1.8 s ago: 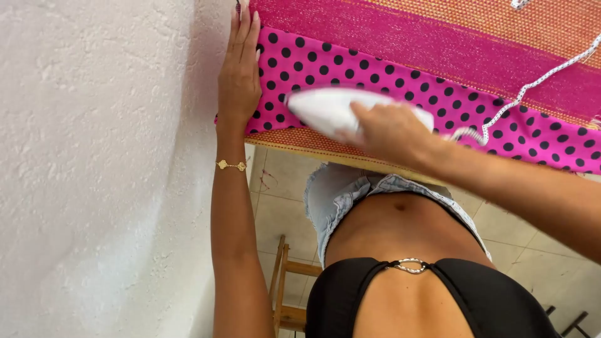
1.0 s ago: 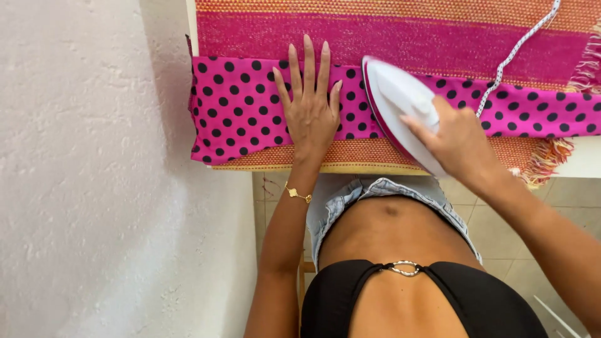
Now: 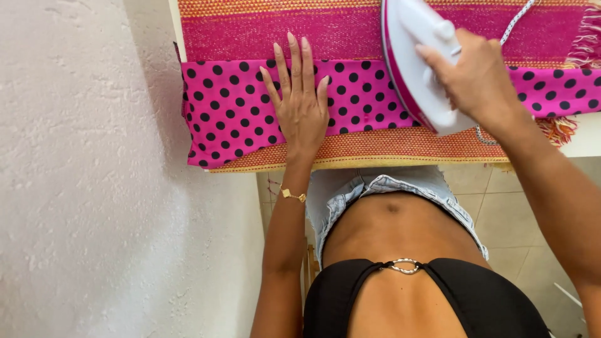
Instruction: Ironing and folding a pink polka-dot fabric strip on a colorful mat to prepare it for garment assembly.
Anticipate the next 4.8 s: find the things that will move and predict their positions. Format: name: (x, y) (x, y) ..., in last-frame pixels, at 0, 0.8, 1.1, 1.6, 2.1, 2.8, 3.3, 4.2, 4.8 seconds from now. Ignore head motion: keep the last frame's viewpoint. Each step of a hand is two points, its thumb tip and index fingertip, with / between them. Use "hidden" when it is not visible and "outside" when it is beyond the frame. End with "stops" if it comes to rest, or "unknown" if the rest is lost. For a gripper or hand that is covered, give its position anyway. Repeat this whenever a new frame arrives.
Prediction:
white and pink clothes iron: (428, 61) (330, 106) (310, 74) (361, 5) outside stops
pink polka-dot fabric strip: (380, 96) (380, 96) (380, 96) (380, 96) (380, 96) (423, 105) (354, 102) (376, 97) (400, 95)
left hand: (327, 75)/(305, 43) (217, 162)/(180, 142) (225, 170)/(192, 152) (266, 151)/(277, 139) (317, 143)/(328, 140) (229, 118)/(215, 95) (241, 125)/(203, 127) (486, 134)/(509, 101) (497, 103)/(507, 97)
right hand: (420, 49)/(441, 54) (310, 126)/(326, 106) (293, 94)/(310, 72) (345, 26)/outside unknown

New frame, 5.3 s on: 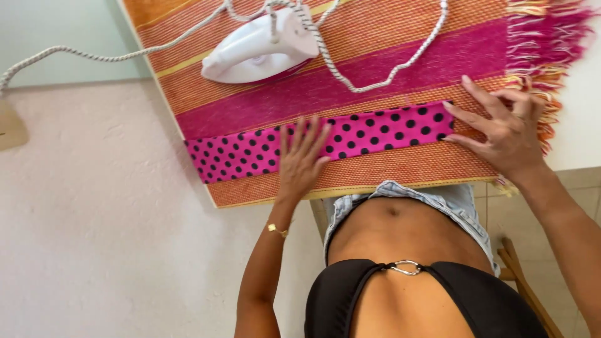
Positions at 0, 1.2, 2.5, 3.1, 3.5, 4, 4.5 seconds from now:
white and pink clothes iron: (263, 49) (263, 49) (335, 164) (281, 129) (252, 125) (247, 133) (343, 151)
pink polka-dot fabric strip: (324, 139) (317, 142) (269, 156) (269, 156) (275, 157) (270, 161) (290, 142)
left hand: (332, 153)/(328, 125) (383, 144)/(389, 114) (261, 157)/(250, 133) (208, 155)/(193, 136) (192, 142)/(200, 140) (188, 142)/(184, 135) (266, 136)/(252, 128)
right hand: (446, 144)/(448, 104) (400, 163)/(408, 119) (329, 189)/(341, 168) (277, 154)/(289, 129) (249, 149)/(259, 123) (241, 151)/(256, 128) (340, 169)/(355, 147)

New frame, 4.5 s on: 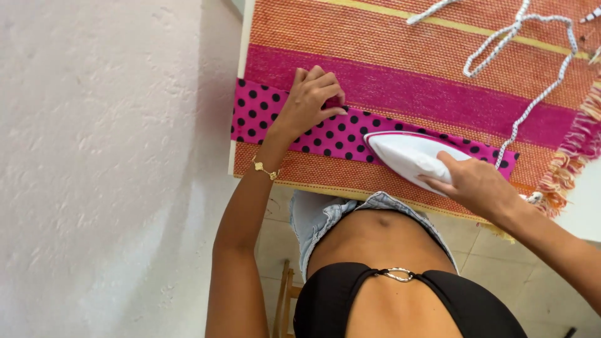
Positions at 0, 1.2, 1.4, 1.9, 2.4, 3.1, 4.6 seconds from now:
white and pink clothes iron: (423, 161) (386, 119) (386, 126) (399, 138) (375, 130) (357, 113) (332, 114)
pink polka-dot fabric strip: (362, 133) (373, 149) (375, 153) (371, 154) (377, 154) (380, 152) (395, 144)
left hand: (346, 116)/(339, 102) (316, 96)/(309, 91) (316, 107)/(308, 94) (315, 101)/(307, 99) (305, 96)/(290, 94) (277, 84)/(263, 87) (259, 61)/(239, 79)
right hand: (424, 177)/(438, 162) (376, 137)/(397, 126) (378, 147)/(395, 133) (389, 156)/(407, 145) (363, 149)/(379, 136) (341, 131)/(359, 118) (310, 129)/(328, 112)

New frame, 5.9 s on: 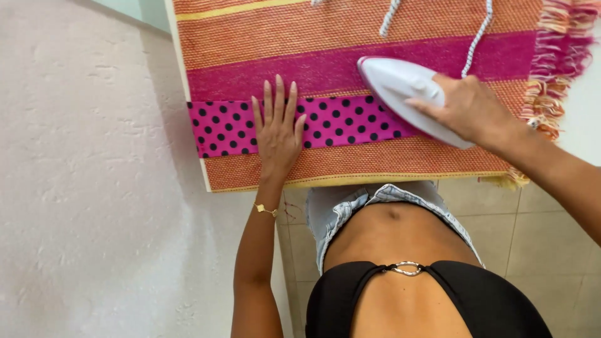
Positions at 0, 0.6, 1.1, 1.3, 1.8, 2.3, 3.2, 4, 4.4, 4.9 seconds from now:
white and pink clothes iron: (418, 98) (374, 141) (312, 115) (299, 137) (259, 113) (325, 100) (385, 108) (272, 109) (267, 136) (344, 120)
pink polka-dot fabric strip: (352, 120) (352, 120) (342, 122) (335, 107) (339, 109) (338, 123) stops
left hand: (305, 113)/(292, 84) (233, 175)/(224, 167) (197, 150)/(202, 152) (197, 150)/(198, 157) (198, 151)/(199, 158) (244, 123)/(235, 102) (271, 114)/(254, 90) (198, 148)/(193, 138) (163, 160)/(162, 143) (245, 102)/(232, 74)
right hand: (407, 110)/(427, 88) (363, 161)/(368, 139) (298, 140)/(309, 118) (281, 160)/(292, 139) (243, 140)/(256, 119) (310, 116)/(325, 92) (370, 122)/(389, 105) (252, 130)/(266, 109) (244, 155)/(259, 134) (332, 139)/(352, 118)

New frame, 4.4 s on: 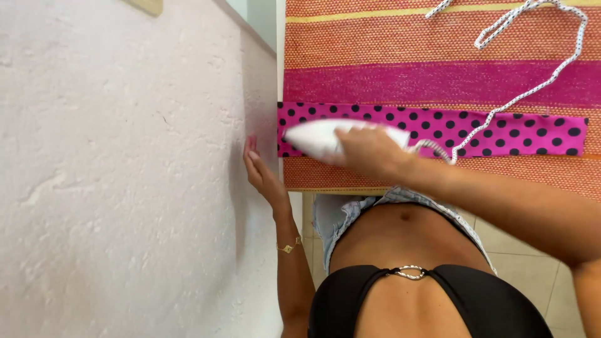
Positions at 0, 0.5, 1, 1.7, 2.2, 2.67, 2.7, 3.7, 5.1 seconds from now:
white and pink clothes iron: (346, 141) (428, 133) (504, 132) (536, 43) (536, 43) (536, 43) (536, 43) (536, 43) (600, 137)
left hand: (251, 151)/(249, 135) (346, 103)/(339, 75) (387, 107)/(381, 80) (493, 138)/(529, 126) (552, 140)/(584, 118) (557, 146)/(584, 126) (556, 147)/(582, 126) (552, 144)/(582, 126) (462, 127)/(483, 111)
right hand: (326, 156)/(340, 138) (420, 149)/(439, 131) (507, 131)/(524, 126) outside (563, 113)/(570, 122) (560, 123)/(573, 122) (571, 121)/(585, 119) outside outside

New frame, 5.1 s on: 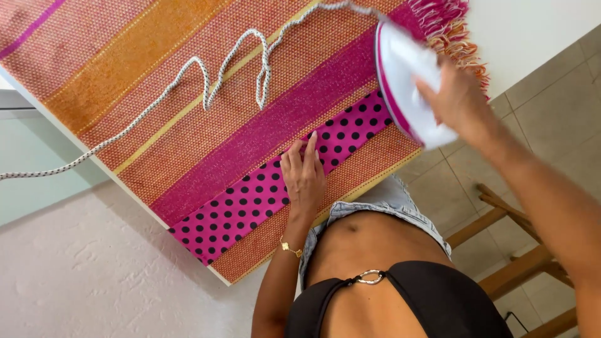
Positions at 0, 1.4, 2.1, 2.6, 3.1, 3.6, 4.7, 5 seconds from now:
white and pink clothes iron: (417, 84) (419, 85) (413, 81) (420, 90) (421, 59) (328, 146) (406, 95) (405, 80)
left hand: (313, 154)/(315, 134) (332, 142)/(356, 109) (298, 146)/(287, 123) (299, 145)/(280, 124) (295, 147)/(279, 126) (262, 161)/(246, 139) (264, 153)/(245, 133) (265, 153)/(247, 135)
right hand: (409, 87)/(427, 81) (416, 82)/(428, 74) (408, 78)/(424, 65) (418, 77)/(430, 72) (417, 54)/(431, 53) (319, 153)/(329, 132) (403, 87)/(422, 78) (398, 68)/(416, 57)

